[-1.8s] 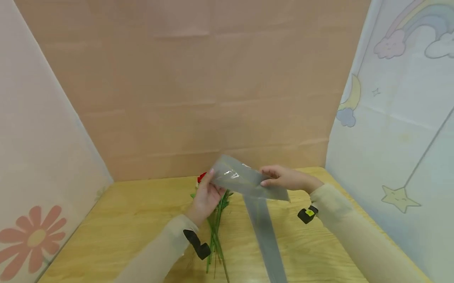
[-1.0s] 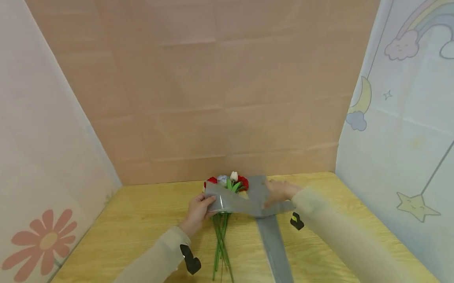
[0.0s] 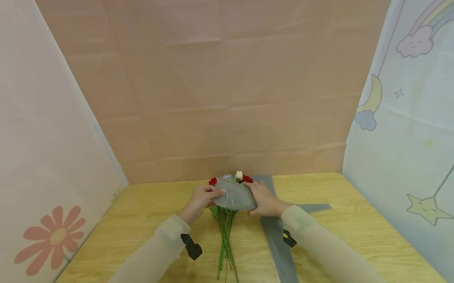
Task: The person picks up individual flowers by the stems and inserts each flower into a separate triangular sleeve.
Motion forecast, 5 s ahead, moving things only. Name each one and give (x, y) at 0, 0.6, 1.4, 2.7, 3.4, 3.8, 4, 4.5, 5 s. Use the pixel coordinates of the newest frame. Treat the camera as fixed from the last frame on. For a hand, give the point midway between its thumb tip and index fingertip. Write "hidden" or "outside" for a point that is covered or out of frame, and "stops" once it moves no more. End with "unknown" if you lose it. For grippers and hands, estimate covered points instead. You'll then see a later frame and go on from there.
gray translucent triangular sleeve: (241, 197) (242, 193) (247, 195) (247, 194) (249, 193) (251, 192) stops
red rose with stem: (224, 228) (224, 228) (224, 228) (224, 228) (224, 228) (224, 228) (224, 228) (224, 226) (168, 140)
left hand: (226, 195) (228, 182) (231, 198) (234, 197) (231, 196) (221, 194) (222, 214) (229, 224) (194, 162)
right hand: (249, 200) (249, 197) (253, 197) (253, 195) (257, 195) (260, 194) stops

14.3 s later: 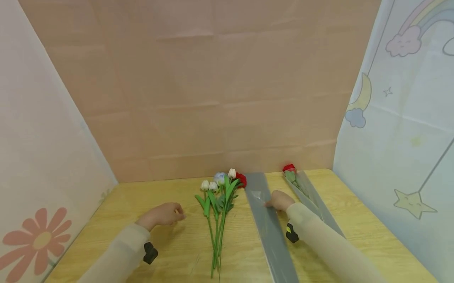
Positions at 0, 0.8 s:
gray translucent triangular sleeve: (267, 220) (260, 170)
left hand: (186, 220) (220, 204)
right hand: (273, 208) (260, 152)

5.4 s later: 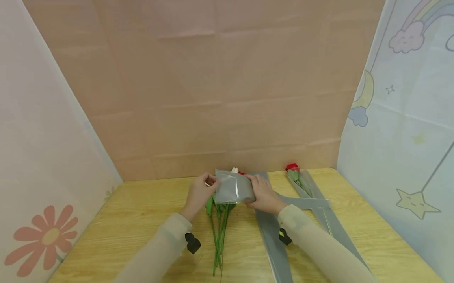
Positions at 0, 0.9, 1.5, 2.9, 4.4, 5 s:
white tulip with green leaves: (212, 219) (212, 219) (212, 219) (212, 219) (209, 223) (190, 210)
left hand: (224, 184) (225, 193) (228, 194) (220, 195) (207, 222) (194, 206)
right hand: (249, 191) (247, 195) (247, 196) (250, 198) (259, 193) (258, 193)

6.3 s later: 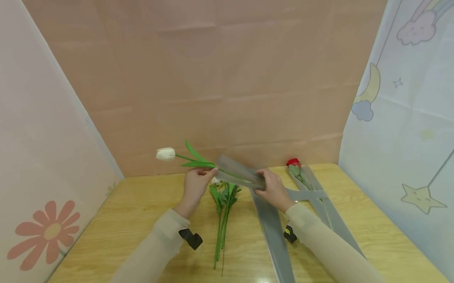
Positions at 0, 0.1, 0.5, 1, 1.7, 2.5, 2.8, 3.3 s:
gray translucent triangular sleeve: (248, 177) (248, 176) (249, 177) (256, 172) (256, 174) (247, 172) (244, 162) (248, 158)
white tulip with green leaves: (211, 167) (213, 168) (229, 168) (234, 172) (234, 174) (232, 165) (229, 139) (244, 143)
left hand: (220, 170) (222, 171) (229, 170) (225, 179) (236, 179) (232, 170) (223, 139) (229, 132)
right hand: (259, 184) (259, 183) (259, 183) (266, 179) (265, 180) (252, 164) (253, 143) (256, 138)

